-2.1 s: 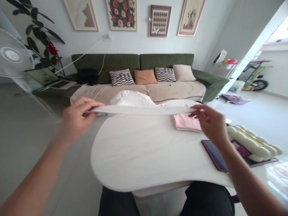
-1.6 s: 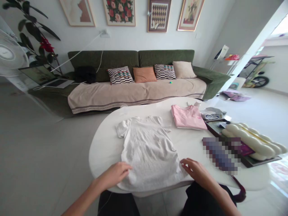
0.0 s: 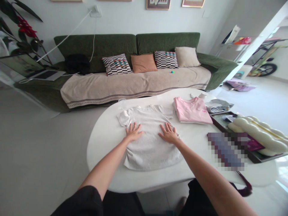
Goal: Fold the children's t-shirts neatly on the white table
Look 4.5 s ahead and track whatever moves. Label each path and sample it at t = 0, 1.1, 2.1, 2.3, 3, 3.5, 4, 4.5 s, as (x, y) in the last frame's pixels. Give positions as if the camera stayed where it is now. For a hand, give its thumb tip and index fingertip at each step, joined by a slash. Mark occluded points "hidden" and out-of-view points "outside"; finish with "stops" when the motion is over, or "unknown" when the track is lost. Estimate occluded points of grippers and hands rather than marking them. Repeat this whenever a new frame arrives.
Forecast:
light grey t-shirt with blue lettering: (151, 136) (151, 144) (151, 144) (152, 150) (161, 141) (162, 138) (161, 143) (165, 144)
left hand: (142, 132)/(140, 126) (106, 161)/(106, 158) (116, 132)/(115, 131) (120, 125)/(116, 124) (122, 115)/(121, 115) (137, 116)/(137, 113) (152, 121)/(149, 116) (161, 113)/(160, 113)
right hand: (159, 133)/(161, 126) (137, 167)/(133, 156) (129, 194)/(126, 177) (130, 195)/(128, 188) (157, 173)/(152, 162) (161, 171)/(157, 165) (182, 155)/(181, 148) (186, 148)/(186, 150)

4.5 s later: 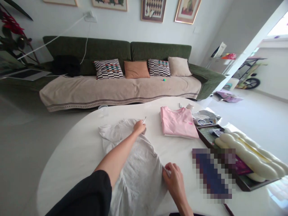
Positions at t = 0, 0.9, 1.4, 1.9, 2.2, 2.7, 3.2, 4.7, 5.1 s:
light grey t-shirt with blue lettering: (136, 168) (112, 183) (120, 163) (122, 159) (117, 178) (104, 202) outside (106, 179) (106, 178)
left hand: (144, 124)/(144, 123) (118, 131)/(119, 125) (133, 134)/(125, 121) (134, 129)/(128, 122) (140, 147)/(137, 136) outside/(127, 211) outside (116, 155)/(115, 145) (116, 155)/(115, 145)
right hand: (166, 171)/(165, 172) (140, 196)/(135, 181) (139, 191)/(135, 174) (137, 190)/(134, 173) (136, 192)/(135, 175) (135, 207)/(135, 183) outside (119, 156)/(123, 144) unknown

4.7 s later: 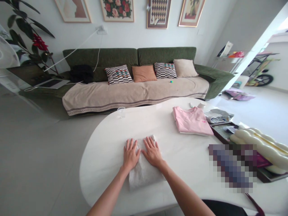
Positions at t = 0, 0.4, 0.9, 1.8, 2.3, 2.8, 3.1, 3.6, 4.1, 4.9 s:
light grey t-shirt with blue lettering: (144, 163) (144, 163) (144, 163) (151, 162) (153, 157) (163, 170) stops
left hand: (139, 150)/(137, 141) (139, 150)/(137, 141) (133, 147)/(131, 140) (134, 184)/(145, 181) (136, 152)/(137, 145) outside/(187, 213) (150, 150)/(152, 148) (147, 141)/(148, 139) (150, 140)/(150, 139) (159, 153)/(156, 142)

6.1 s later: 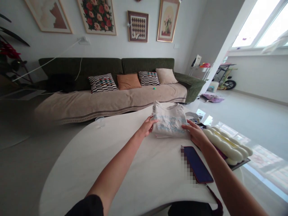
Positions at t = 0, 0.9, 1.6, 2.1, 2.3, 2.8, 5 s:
stack of folded pink and white t-shirts: (170, 135) (170, 135) (170, 135) (170, 135) (170, 135) (165, 129) (57, 198)
left hand: (158, 123)/(156, 119) (128, 183)/(131, 175) (128, 183)/(131, 175) (128, 182)/(131, 175) (128, 182)/(131, 174) (127, 183)/(131, 175) (67, 161)/(70, 155)
right hand: (182, 127)/(184, 121) (170, 131)/(172, 135) (170, 124)/(174, 119) (166, 125)/(168, 122) unknown

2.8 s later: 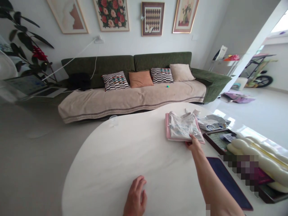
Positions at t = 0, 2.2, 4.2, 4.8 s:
stack of folded pink and white t-shirts: (182, 134) (79, 196) stops
white t-shirt with blue cartoon print: hidden (72, 201) (150, 135) (159, 175)
left hand: (142, 192)/(146, 183) (85, 163)/(87, 156) unknown
right hand: (187, 135)/(190, 136) (96, 195)/(97, 180) (234, 99)/(224, 99) (206, 192)/(196, 183)

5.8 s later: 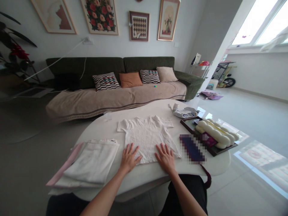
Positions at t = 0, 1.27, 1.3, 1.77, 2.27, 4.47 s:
white t-shirt with blue cartoon print: (147, 139) (147, 139) (147, 139) (147, 139) (147, 139) (155, 133)
right hand: (156, 154)/(157, 146) (187, 148)/(197, 147) (187, 148)/(197, 147) (178, 145)/(188, 140) (145, 163)/(146, 151) (152, 162)/(151, 162)

